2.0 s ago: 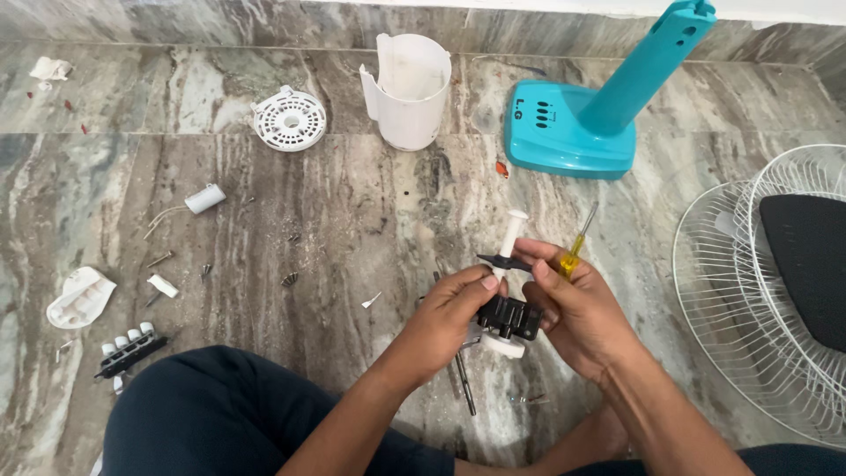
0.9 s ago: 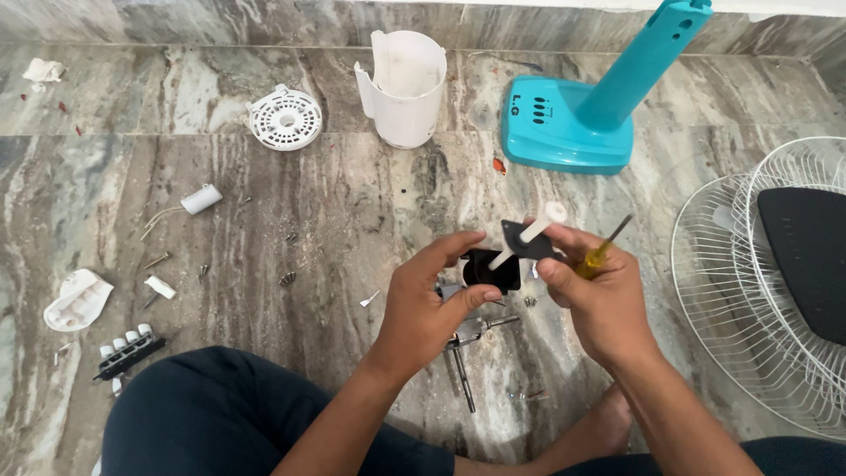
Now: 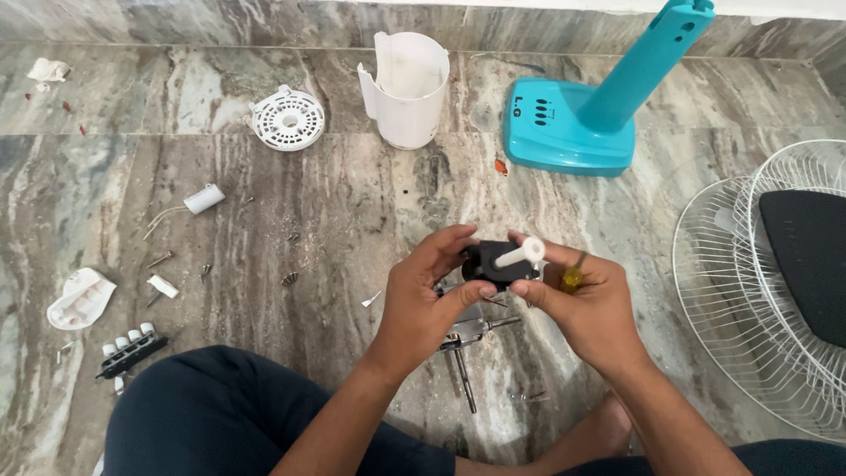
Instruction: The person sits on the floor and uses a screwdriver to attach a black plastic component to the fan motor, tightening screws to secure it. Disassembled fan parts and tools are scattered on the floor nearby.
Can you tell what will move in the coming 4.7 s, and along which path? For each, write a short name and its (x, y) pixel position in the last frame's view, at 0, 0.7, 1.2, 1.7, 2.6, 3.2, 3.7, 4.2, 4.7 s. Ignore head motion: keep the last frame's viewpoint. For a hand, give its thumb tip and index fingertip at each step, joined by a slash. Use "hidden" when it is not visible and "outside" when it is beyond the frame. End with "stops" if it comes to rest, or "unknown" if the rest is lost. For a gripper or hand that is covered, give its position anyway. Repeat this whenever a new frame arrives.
yellow-handled screwdriver: (572, 276) (566, 272) (569, 271) (562, 276) (544, 277) (548, 281) (540, 285) (543, 278) (565, 271)
left hand: (378, 202)/(372, 182) (357, 208)/(348, 192) (409, 203)/(383, 185) (382, 197)/(360, 168) (366, 214)/(357, 191) (413, 191)/(378, 170) (404, 202)/(376, 196) (397, 184)/(386, 162) (403, 196)/(389, 172)
right hand: (642, 216)/(640, 196) (573, 199)/(626, 178) (601, 204)/(620, 187) (637, 211)/(638, 203) (603, 208)/(626, 201) (621, 213)/(625, 201) (582, 207)/(612, 196) (605, 197)/(625, 185) (628, 190)/(653, 176)

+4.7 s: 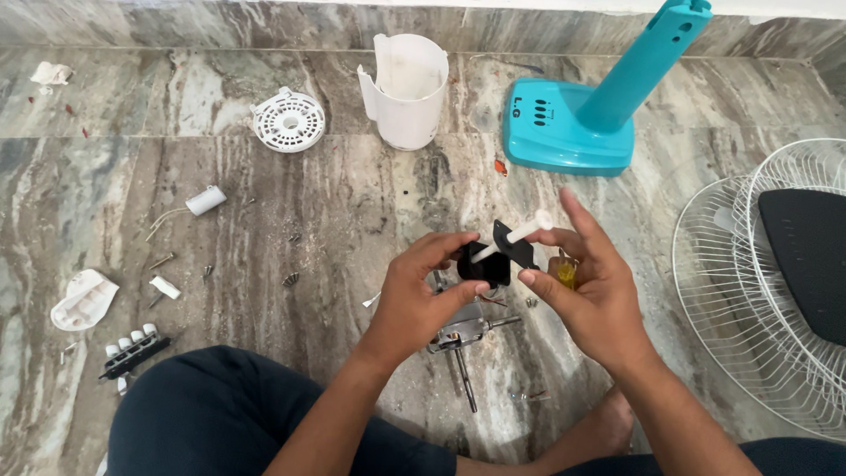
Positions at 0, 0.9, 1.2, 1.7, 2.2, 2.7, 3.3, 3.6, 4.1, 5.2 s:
black plastic gearbox with white knob: (490, 260) (486, 263) (488, 267) (487, 270) (487, 268) (489, 269) (483, 262) (489, 267) (499, 262) (599, 252)
yellow-handled screwdriver: (564, 270) (538, 288) (543, 287) (543, 287) (544, 284) (545, 285) (577, 258) (554, 270) (562, 257) (642, 249)
left hand: (403, 196)/(388, 172) (353, 210)/(350, 195) (376, 209)/(364, 184) (402, 203)/(386, 188) (406, 207)/(376, 189) (360, 210)/(352, 185) (405, 193)/(388, 168) (421, 192)/(402, 164) (419, 203)/(391, 182) (527, 213)/(495, 197)
right hand: (627, 188)/(651, 175) (666, 205)/(661, 181) (619, 184)/(635, 156) (647, 199)/(645, 173) (627, 194)/(626, 172) (629, 196)/(642, 180) (611, 189)/(638, 173) (590, 207)/(615, 190) (648, 213)/(632, 203) (626, 227)/(674, 219)

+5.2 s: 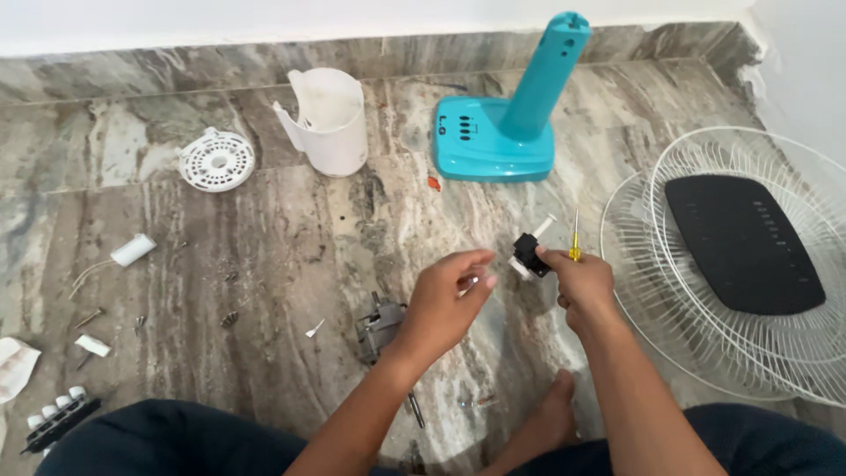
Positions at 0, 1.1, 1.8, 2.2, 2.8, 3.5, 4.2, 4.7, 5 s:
black plastic gearbox with white knob: (531, 254) (558, 271) (503, 290) stops
yellow-handled screwdriver: (575, 246) (605, 238) (486, 301) (461, 290) (441, 305) (418, 322) (439, 296) (441, 307) (427, 316)
grey metal fan motor: (383, 331) (383, 331) (390, 368) (384, 339) (368, 344) (380, 340) (372, 307) (370, 320) (360, 331)
left hand: (458, 222)/(416, 210) (462, 239)/(427, 222) (298, 304)/(279, 309) (333, 279)/(294, 278) (266, 279)/(238, 290) (335, 277)/(297, 276) (265, 270)/(236, 270) (234, 296)/(222, 296) (253, 285)/(215, 300)
right hand: (560, 226)/(597, 216) (601, 217)/(615, 204) (575, 255)/(570, 247) (504, 244)/(521, 226) (531, 236)/(524, 241) (501, 265)/(485, 255) (517, 252)/(507, 252) (547, 293)/(521, 278) (536, 297)/(516, 272)

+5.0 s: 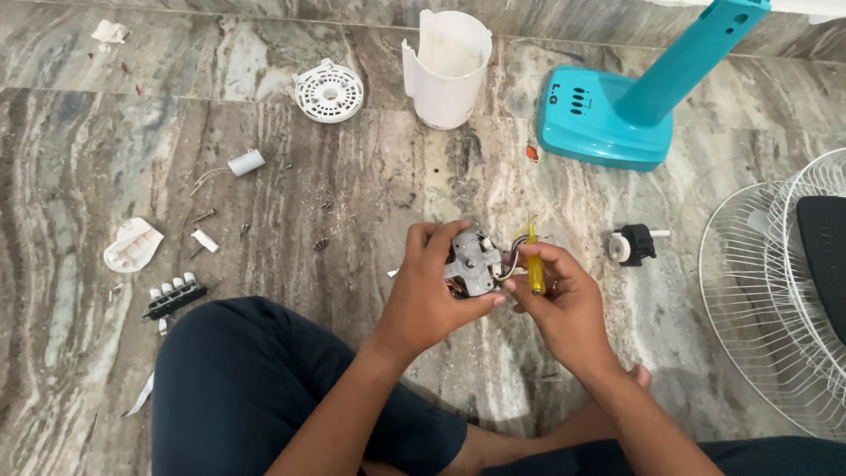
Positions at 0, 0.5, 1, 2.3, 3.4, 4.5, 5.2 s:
yellow-handled screwdriver: (534, 264) (627, 238) (572, 254) (628, 230) (534, 277) (548, 278) (564, 337)
grey metal fan motor: (471, 264) (494, 282) (482, 274) (462, 255) (473, 279) (468, 266) (470, 259)
left hand: (380, 205)/(365, 203) (414, 204)/(392, 191) (352, 220)/(362, 204) (376, 206)/(363, 210) (426, 211)/(401, 203) (404, 208)/(389, 196) (433, 191)/(406, 177)
right hand: (655, 264)/(647, 231) (705, 206)/(697, 202) (676, 259)/(658, 236) (652, 200)/(674, 177) (593, 237)/(595, 248) (606, 232)/(619, 243) (634, 238)/(635, 230)

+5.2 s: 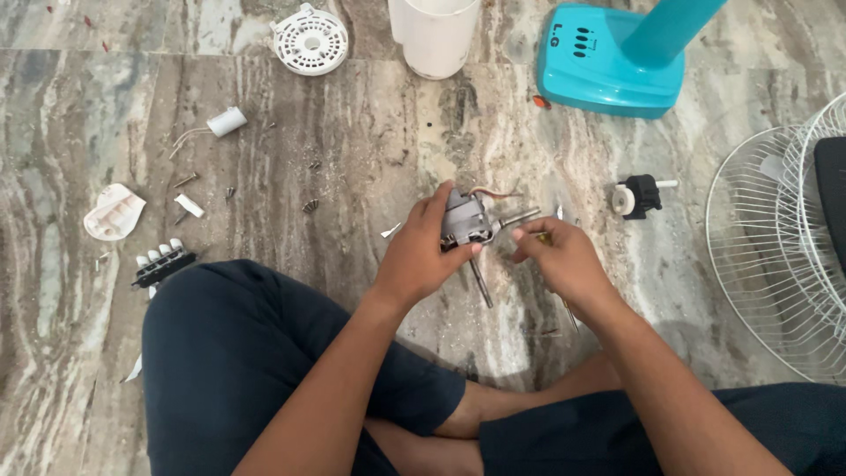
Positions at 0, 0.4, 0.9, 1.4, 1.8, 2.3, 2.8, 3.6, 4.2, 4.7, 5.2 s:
yellow-handled screwdriver: (562, 299) (558, 335) (556, 322) (562, 316) (561, 312) (527, 281) (562, 318) (585, 300) (555, 316) (549, 301) (592, 301)
left hand: (425, 150)/(394, 135) (384, 158)/(378, 161) (371, 165)/(371, 165) (380, 158)/(369, 145) (412, 153)/(377, 150) (434, 155)/(381, 137) (370, 162)/(366, 152) (358, 170)/(356, 160) (404, 152)/(388, 145) (421, 160)/(390, 153) (424, 158)/(391, 142)
right hand: (637, 196)/(638, 185) (572, 207)/(582, 194) (579, 203)/(589, 182) (564, 195)/(580, 175) (572, 194)/(587, 169) (554, 198)/(566, 187) (540, 201)/(572, 171) (646, 199)/(643, 183) (567, 195)/(587, 170) (600, 197)/(612, 184) (671, 192)/(656, 175)

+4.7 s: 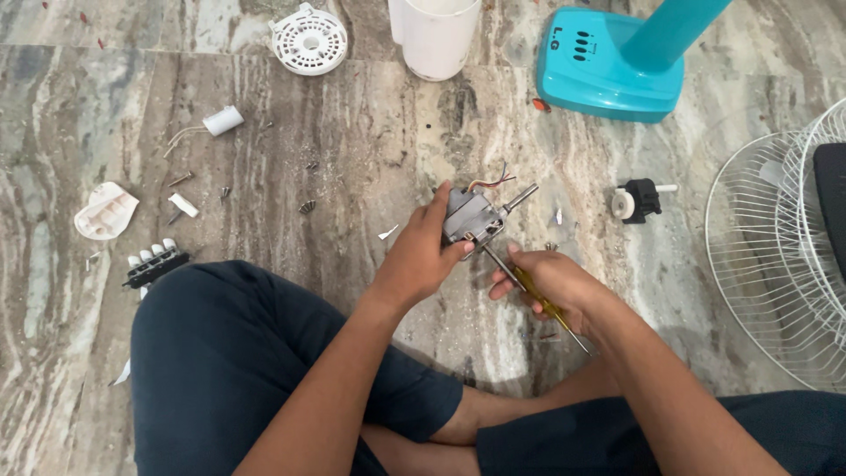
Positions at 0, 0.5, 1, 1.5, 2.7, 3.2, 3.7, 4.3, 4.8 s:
yellow-handled screwdriver: (547, 304) (591, 304) (571, 318) (585, 284) (548, 267) (573, 324) (540, 289) (581, 302) (561, 323)
left hand: (421, 163)/(389, 156) (423, 161)/(391, 145) (369, 167)/(378, 170) (414, 159)/(378, 148) (378, 164)/(373, 161) (381, 167)/(367, 169) (362, 171)/(366, 176) (414, 166)/(376, 157) (393, 168)/(372, 163)
right hand: (599, 201)/(611, 188) (669, 197)/(654, 179) (641, 237)/(617, 217) (624, 173)/(640, 149) (589, 184)/(637, 154) (633, 220)/(615, 206) (634, 213)/(633, 194) (680, 223)/(682, 203) (588, 204)/(595, 183)

